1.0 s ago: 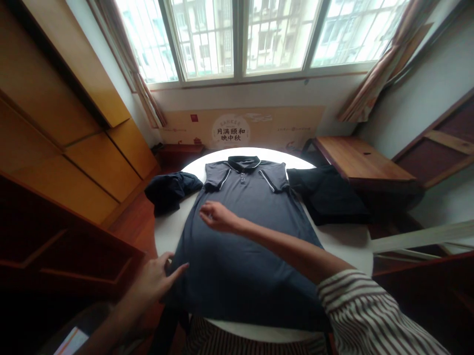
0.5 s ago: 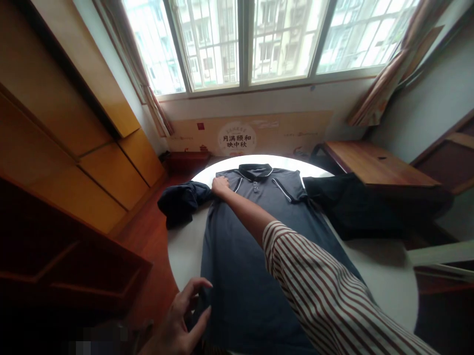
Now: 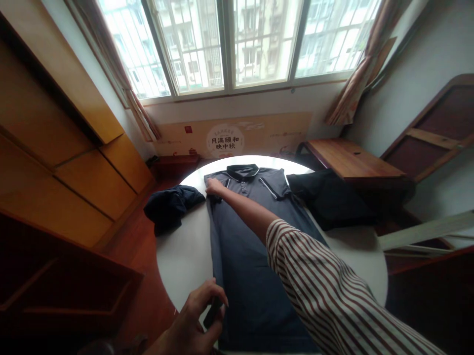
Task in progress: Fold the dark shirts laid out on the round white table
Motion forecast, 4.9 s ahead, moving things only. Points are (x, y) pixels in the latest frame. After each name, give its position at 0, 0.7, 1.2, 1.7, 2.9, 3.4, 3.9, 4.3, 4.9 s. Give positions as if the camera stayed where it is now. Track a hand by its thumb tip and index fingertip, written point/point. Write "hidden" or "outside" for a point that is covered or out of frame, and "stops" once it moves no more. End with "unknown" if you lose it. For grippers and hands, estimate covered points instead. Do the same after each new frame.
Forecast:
gray polo shirt with white trim: (253, 247) (249, 246) (272, 240) (290, 241) (280, 236) (270, 230) stops
left hand: (217, 311)/(223, 304) (219, 321)/(223, 320) (278, 321)/(295, 320) outside (247, 160)/(246, 162) (240, 190)/(238, 188) (248, 298)/(252, 277) (241, 291)/(246, 295) (238, 292)/(248, 283)

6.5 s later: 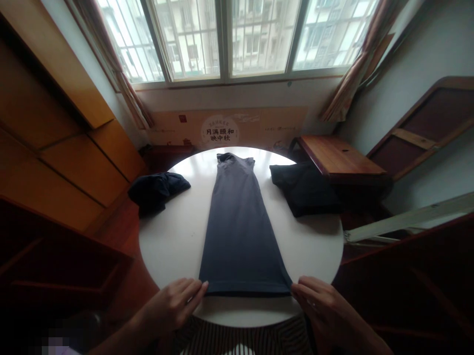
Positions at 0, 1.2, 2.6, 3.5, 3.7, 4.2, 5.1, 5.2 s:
gray polo shirt with white trim: (240, 221) (239, 212) (240, 216) (239, 224) (239, 224) (240, 225) (239, 202) (238, 192)
left hand: (192, 294)/(208, 287) (233, 164)/(233, 161) (242, 169)/(243, 165) (207, 209)/(211, 207) (195, 242)/(212, 248) (204, 264)/(215, 266) (206, 185)/(208, 191) (211, 164)/(214, 168)
right hand: (298, 295)/(297, 306) (202, 277)/(198, 234) (202, 283)/(197, 237) (267, 214)/(259, 206) (282, 259)/(263, 254) (301, 286)/(272, 277) (280, 192)/(273, 189) (266, 169)/(263, 168)

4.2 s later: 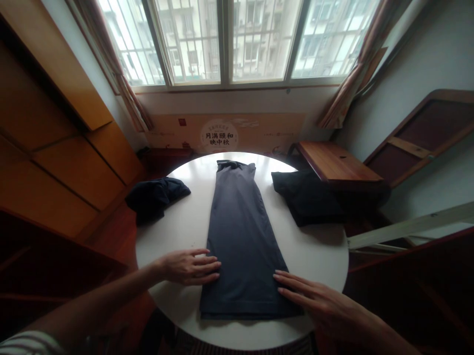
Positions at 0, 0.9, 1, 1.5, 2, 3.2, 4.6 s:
gray polo shirt with white trim: (241, 235) (242, 211) (240, 199) (239, 197) (239, 200) (240, 195) (240, 195)
left hand: (204, 277)/(216, 280) (208, 194)/(210, 199) (213, 171)/(215, 174) (221, 166)/(219, 171) (228, 168)/(228, 169) (250, 176)/(253, 172) (221, 169)/(217, 170)
right hand: (307, 302)/(277, 292) (285, 202)/(278, 199) (270, 178)/(266, 176) (248, 171)/(254, 170) (249, 170)/(250, 170) (226, 211)/(225, 204) (212, 214)/(213, 216)

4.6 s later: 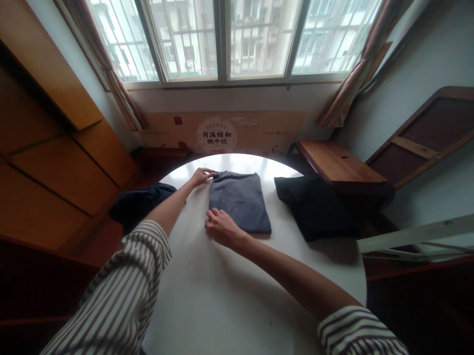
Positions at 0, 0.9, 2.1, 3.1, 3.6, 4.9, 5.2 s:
gray polo shirt with white trim: (240, 202) (237, 205) (239, 244) (238, 251) (240, 250) stops
left hand: (218, 174)/(215, 174) (216, 240)/(219, 232) unknown
right hand: (208, 227)/(210, 228) (276, 232)/(268, 231) (261, 195)/(261, 198) (207, 201)/(207, 200) (209, 196)/(209, 196) (260, 220)/(269, 225) (256, 234)/(271, 236)

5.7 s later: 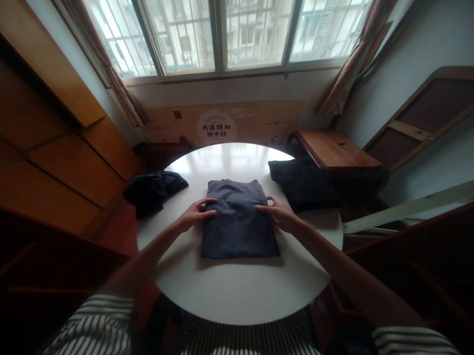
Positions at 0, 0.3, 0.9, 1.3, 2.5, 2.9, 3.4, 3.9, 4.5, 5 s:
gray polo shirt with white trim: (238, 219) (237, 216) (237, 209) (238, 210) (243, 211) (239, 212) (243, 215) (239, 221) stops
left hand: (218, 214)/(218, 201) (215, 220)/(213, 199) (219, 200)/(210, 191) (216, 195)/(217, 188) (239, 217)/(244, 212) (219, 210)/(219, 202) (212, 198)/(227, 198) (233, 194)/(237, 189) (240, 189)/(239, 190) (241, 188)/(239, 188)
right hand: (255, 207)/(262, 198) (260, 209)/(267, 188) (254, 201)/(262, 182) (250, 190)/(248, 183) (242, 200)/(246, 191) (252, 199)/(255, 193) (242, 243)/(235, 241) (255, 228)/(263, 226) (260, 229)/(263, 227) (249, 257)/(254, 264)

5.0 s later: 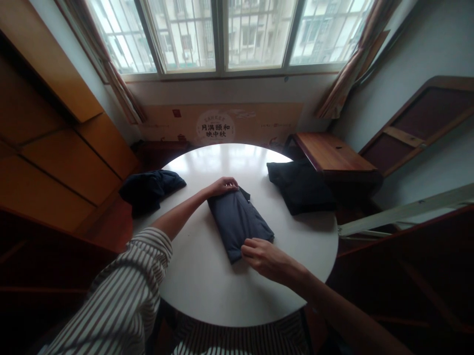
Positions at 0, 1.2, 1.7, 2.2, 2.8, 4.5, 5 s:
gray polo shirt with white trim: (238, 221) (250, 212) (276, 203) (317, 191) (315, 190) (307, 182) (307, 182)
crumpled dark navy shirt: (150, 189) (150, 189) (150, 189) (150, 189) (150, 189) (211, 189) (247, 199)
left hand: (239, 188)/(236, 188) (232, 191)/(229, 181) (228, 181)/(256, 195) (305, 176)/(287, 169) (308, 195)/(295, 175) (223, 189)/(223, 190) (229, 195)/(227, 189)
right hand: (245, 258)/(251, 265) (246, 207)/(241, 191) (292, 193)/(291, 187) (318, 171)/(306, 160) (309, 160)/(307, 150) (251, 213)/(251, 195) unknown

